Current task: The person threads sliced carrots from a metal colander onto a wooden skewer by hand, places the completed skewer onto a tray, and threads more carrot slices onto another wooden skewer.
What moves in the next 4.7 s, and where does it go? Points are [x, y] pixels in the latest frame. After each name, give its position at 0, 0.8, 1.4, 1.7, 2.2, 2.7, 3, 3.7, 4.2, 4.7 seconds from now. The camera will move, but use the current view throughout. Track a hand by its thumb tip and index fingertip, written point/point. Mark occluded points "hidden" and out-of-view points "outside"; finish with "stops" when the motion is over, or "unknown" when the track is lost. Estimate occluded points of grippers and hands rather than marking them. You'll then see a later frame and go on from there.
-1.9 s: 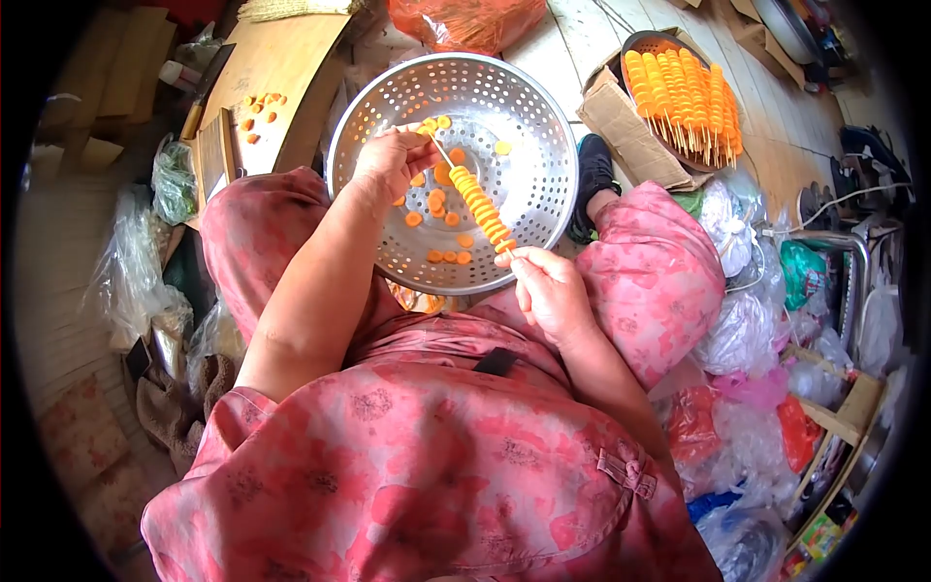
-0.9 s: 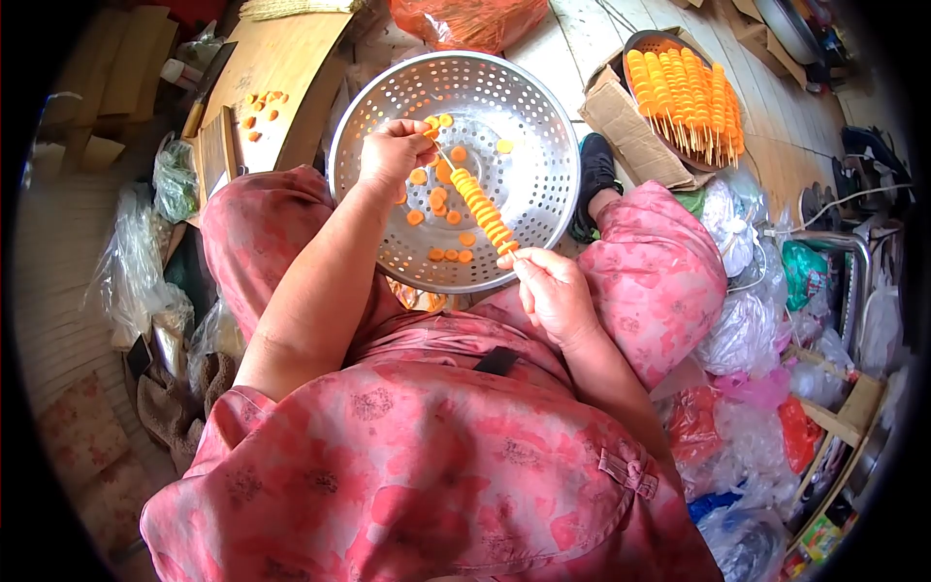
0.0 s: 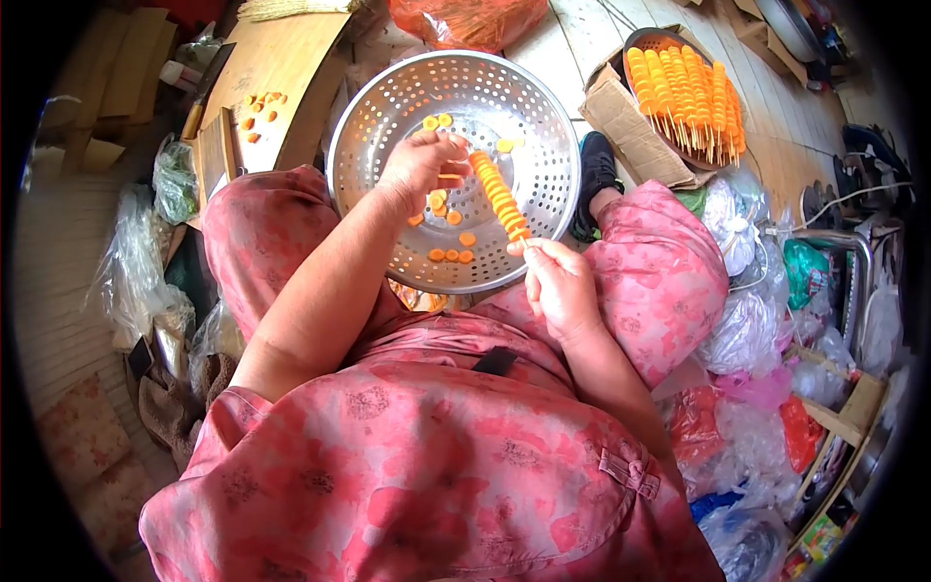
wooden skewer with carrot slices: [500, 198] [497, 196] [494, 198] [482, 202] [485, 206] [488, 210] [495, 198] [476, 207] [472, 207] [480, 208]
round carrot slice: hidden hidden [446, 119] [428, 121] [430, 137] [458, 164] hidden hidden hidden hidden
round carrot slice: hidden hidden hidden hidden hidden hidden hidden [423, 133] [417, 132] [452, 166]
left hand: [457, 142]/[461, 145] [455, 158]/[452, 157] [457, 142]/[455, 136] [425, 126]/[427, 118] [429, 140]/[427, 136] [449, 154]/[450, 154] [436, 152]/[437, 155] [424, 141]/[422, 136] [415, 132]/[412, 130] [445, 157]/[447, 157]

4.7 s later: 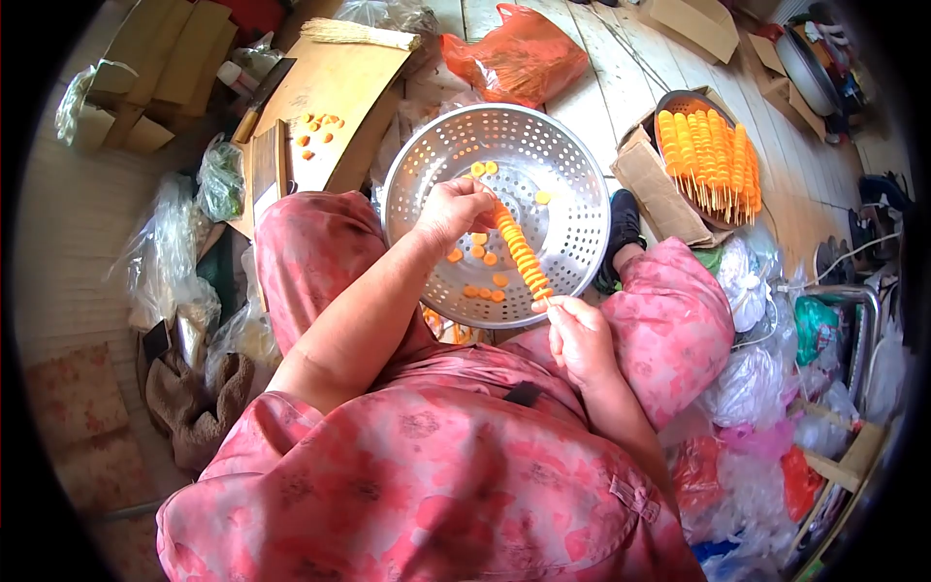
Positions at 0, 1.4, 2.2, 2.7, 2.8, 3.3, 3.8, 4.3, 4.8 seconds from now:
wooden skewer with carrot slices: [521, 252] [516, 250] [525, 251] [560, 229] [575, 226] [551, 233] [532, 237] stops
round carrot slice: hidden [474, 179] [500, 207] hidden hidden hidden hidden hidden hidden
round carrot slice: hidden hidden hidden hidden [543, 195] [516, 173] [495, 164] [504, 174] [513, 196]
left hand: [493, 202]/[494, 203] [472, 183]/[469, 176] [492, 198]/[495, 200] [514, 184]/[515, 184] [530, 189]/[526, 184] [518, 177]/[514, 171] [492, 168]/[492, 162] [501, 173]/[501, 171] [507, 182]/[509, 188]
right hand: [553, 306]/[538, 309] [550, 306]/[535, 309] [554, 304]/[539, 309] [576, 290]/[558, 291] [588, 286]/[569, 284] [575, 291]/[558, 292] [562, 300]/[546, 300] stops

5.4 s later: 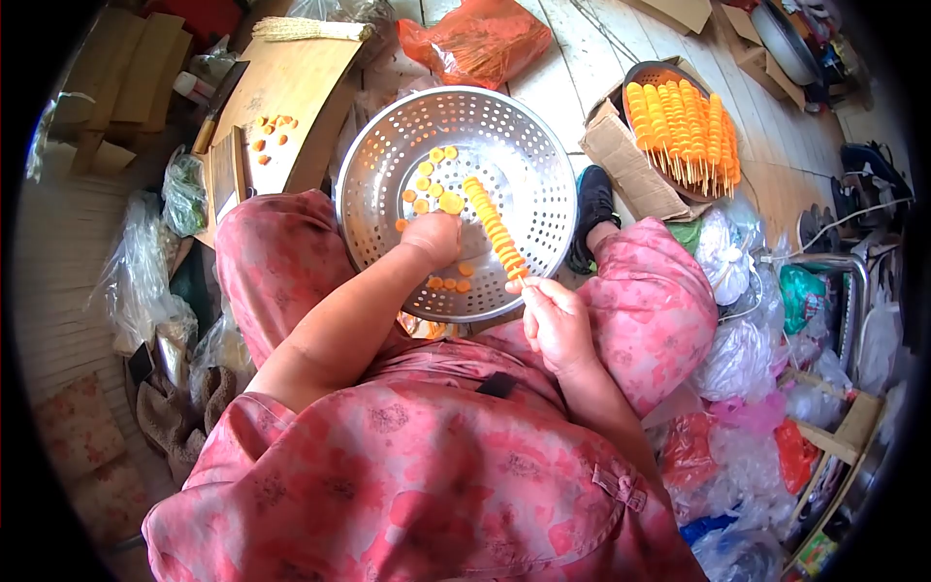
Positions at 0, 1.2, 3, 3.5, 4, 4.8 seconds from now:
wooden skewer with carrot slices: [496, 230] [488, 235] [476, 238] [481, 238] [484, 238] [470, 241]
round carrot slice: [440, 246] [440, 246] [432, 169] [447, 187] hidden hidden
round carrot slice: [417, 246] [417, 246] [417, 246] [417, 246] [420, 221] [425, 171]
left hand: [453, 250]/[450, 243] [448, 174]/[454, 175] [430, 170]/[427, 163] [439, 176]/[443, 177] [416, 243]/[414, 236] [419, 175]/[417, 169]
right hand: [529, 287]/[513, 290] [524, 291]/[506, 296] [520, 297]/[504, 303] [522, 295]/[505, 301] [523, 293]/[506, 298] [516, 300]/[501, 307]

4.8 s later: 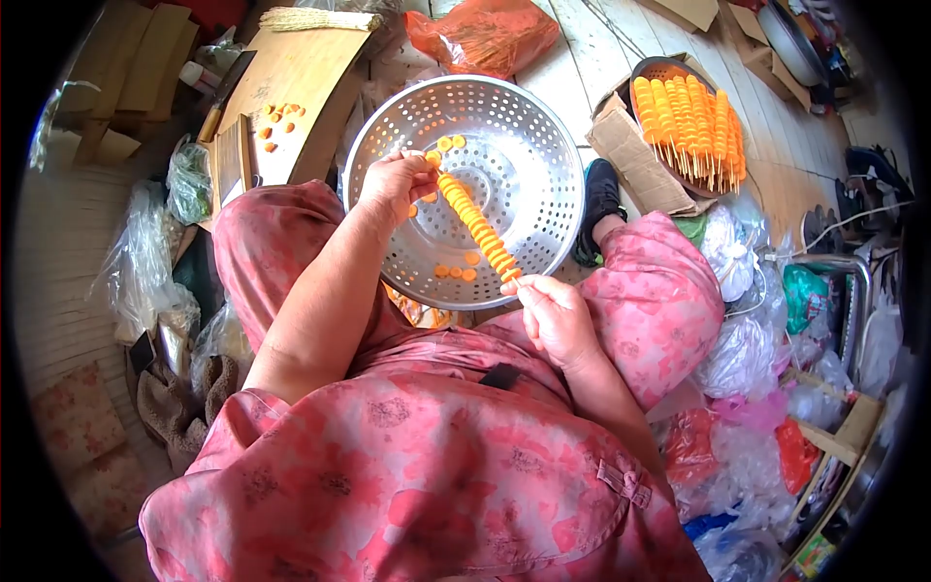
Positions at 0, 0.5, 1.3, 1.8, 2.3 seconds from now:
wooden skewer with carrot slices: [479, 227] [479, 224] [505, 212] [499, 217] [481, 221]
round carrot slice: [468, 275] [468, 275] [468, 275] [455, 220] [441, 160]
left hand: [428, 163]/[426, 157] [431, 158]/[428, 155] [469, 241]/[460, 239] [470, 280]/[459, 271] [438, 165]/[437, 158]
right hand: [524, 287]/[509, 294] [527, 285]/[510, 292] [541, 274]/[522, 276] [536, 278]/[518, 281] [528, 286]/[511, 292]

